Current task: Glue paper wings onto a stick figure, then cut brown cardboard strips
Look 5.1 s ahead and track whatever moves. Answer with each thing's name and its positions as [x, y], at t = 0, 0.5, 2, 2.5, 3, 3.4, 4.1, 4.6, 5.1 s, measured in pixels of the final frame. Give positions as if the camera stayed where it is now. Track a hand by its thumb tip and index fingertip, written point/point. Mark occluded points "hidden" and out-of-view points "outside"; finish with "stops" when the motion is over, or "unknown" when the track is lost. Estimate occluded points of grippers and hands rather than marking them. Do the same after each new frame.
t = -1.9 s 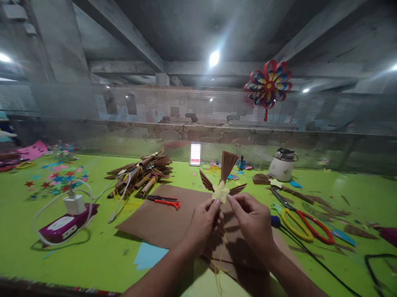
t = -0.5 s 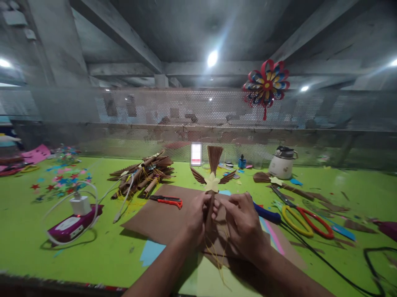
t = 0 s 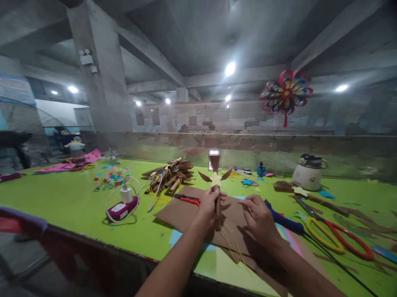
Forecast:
blue glue gun: [281, 219] [281, 219] [281, 219] [281, 219] [279, 213] [289, 195] [314, 211] stops
large brown cardboard sheet: [208, 219] [208, 219] [208, 219] [208, 219] [208, 219] [208, 219] [248, 211] [238, 228] [242, 240]

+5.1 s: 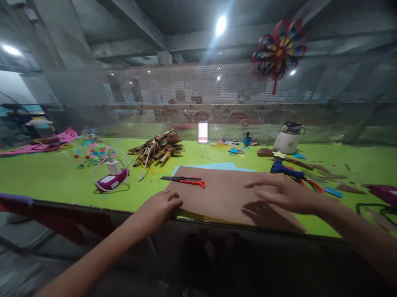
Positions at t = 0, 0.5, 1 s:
red utility knife: [185, 181] [200, 163] [223, 155]
large brown cardboard sheet: [225, 196] [216, 198] [223, 185]
left hand: [175, 207]/[184, 205] [172, 208]/[183, 206] [170, 191]/[180, 193]
right hand: [254, 195]/[242, 190] [212, 166]/[213, 166] [272, 179]/[265, 179]

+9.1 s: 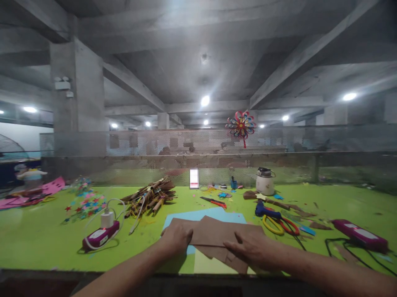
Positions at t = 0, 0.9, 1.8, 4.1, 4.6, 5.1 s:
left hand: [190, 241]/[191, 239] [205, 244]/[218, 243] [208, 251]/[221, 243] [234, 232]/[234, 222] [233, 233]/[232, 223] [235, 236]/[232, 226]
right hand: [248, 252]/[225, 244] [249, 248]/[230, 246] [253, 258]/[236, 248] [279, 206]/[281, 209] [273, 199]/[274, 197] [244, 194]/[245, 192]

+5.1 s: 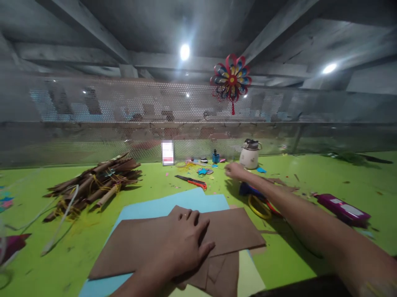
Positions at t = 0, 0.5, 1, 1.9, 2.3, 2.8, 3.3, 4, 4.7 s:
red utility knife: [192, 181] [208, 174] [272, 212] [291, 223] [287, 220] [281, 215] [293, 254] [292, 265] [299, 272]
large brown cardboard sheet: [181, 239] [181, 239] [187, 234] [195, 234] [194, 234] [196, 236] [184, 231] [188, 240] [191, 241]
left hand: [215, 245]/[210, 225] [215, 246]/[212, 214] [212, 238]/[210, 205] [207, 224]/[206, 205] [203, 223]/[207, 211] [208, 230]/[211, 230] [204, 219]/[201, 216] [229, 247]/[236, 236] [230, 247]/[237, 237]
right hand: [226, 174]/[227, 172] [215, 181]/[215, 180] [284, 217]/[278, 212] [310, 236]/[294, 223] [310, 237]/[296, 225] [315, 236]/[301, 222] [316, 267]/[295, 250] [317, 279]/[289, 255] [333, 287]/[298, 262]

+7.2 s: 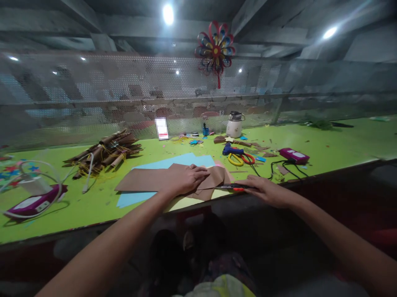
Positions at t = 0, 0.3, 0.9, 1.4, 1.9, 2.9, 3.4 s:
red utility knife: [232, 188] [227, 188] [221, 189] [219, 187] [217, 190] [210, 190] [209, 191]
left hand: [205, 178]/[211, 175] [205, 177]/[211, 175] [205, 178]/[210, 175] [205, 175]/[208, 174] [184, 183]/[186, 185] [183, 185]/[189, 183] [185, 184]/[190, 180]
right hand: [245, 190]/[233, 184] [239, 190]/[228, 184] [234, 192]/[224, 186] [230, 189]/[222, 184] [230, 191]/[222, 185] [221, 194]/[213, 187] [221, 193]/[213, 187]

